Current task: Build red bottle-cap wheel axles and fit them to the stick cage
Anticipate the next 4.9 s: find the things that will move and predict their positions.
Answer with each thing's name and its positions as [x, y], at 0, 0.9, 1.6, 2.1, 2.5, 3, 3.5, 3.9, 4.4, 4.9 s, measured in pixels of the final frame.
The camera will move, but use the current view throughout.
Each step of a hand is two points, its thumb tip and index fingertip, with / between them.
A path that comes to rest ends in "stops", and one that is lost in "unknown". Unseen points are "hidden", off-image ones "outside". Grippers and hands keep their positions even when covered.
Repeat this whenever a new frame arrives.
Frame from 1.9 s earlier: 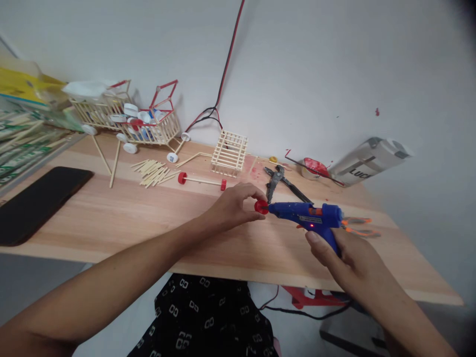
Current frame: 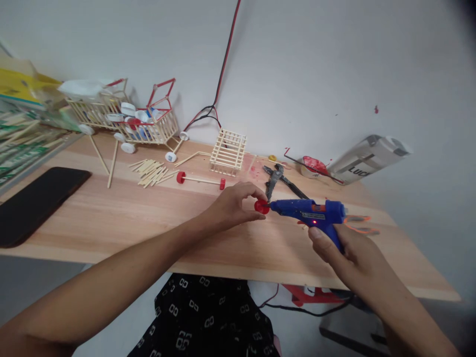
right hand: [309, 229]/[323, 248] [309, 232]/[325, 251] [311, 230]/[325, 250] [312, 232]/[328, 252] [311, 232]/[330, 253] [308, 231]/[328, 253] [309, 233]/[328, 253] [310, 232]/[330, 254] [311, 233]/[325, 251] [314, 234]/[332, 256]

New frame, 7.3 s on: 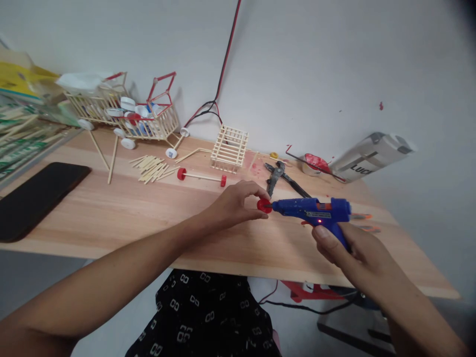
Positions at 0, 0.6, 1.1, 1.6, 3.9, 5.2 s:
blue hot glue gun: [322, 212] [323, 213] [325, 214] hidden hidden [361, 221]

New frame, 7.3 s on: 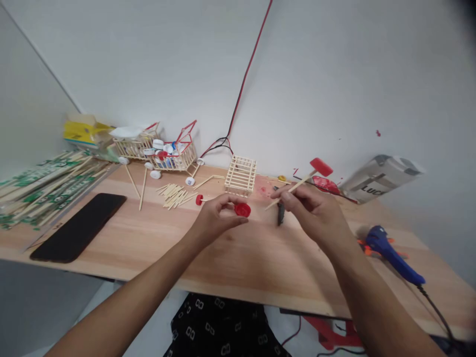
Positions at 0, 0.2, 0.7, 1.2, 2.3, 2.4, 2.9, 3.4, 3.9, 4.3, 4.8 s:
red bottle cap: [242, 209] [247, 215] [250, 218] [250, 218] [250, 221] stops
wooden stick with one red cap wheel: [303, 180] [284, 187] [274, 193] [270, 195] [265, 197] stops
left hand: [248, 220]/[244, 204] [252, 226]/[250, 210] [254, 228]/[252, 212] [254, 228]/[254, 213] [254, 232]/[252, 217] stops
right hand: [283, 194]/[275, 199] [266, 198]/[260, 204] [261, 204]/[259, 211] [260, 206]/[259, 214] [257, 209]/[258, 218] stops

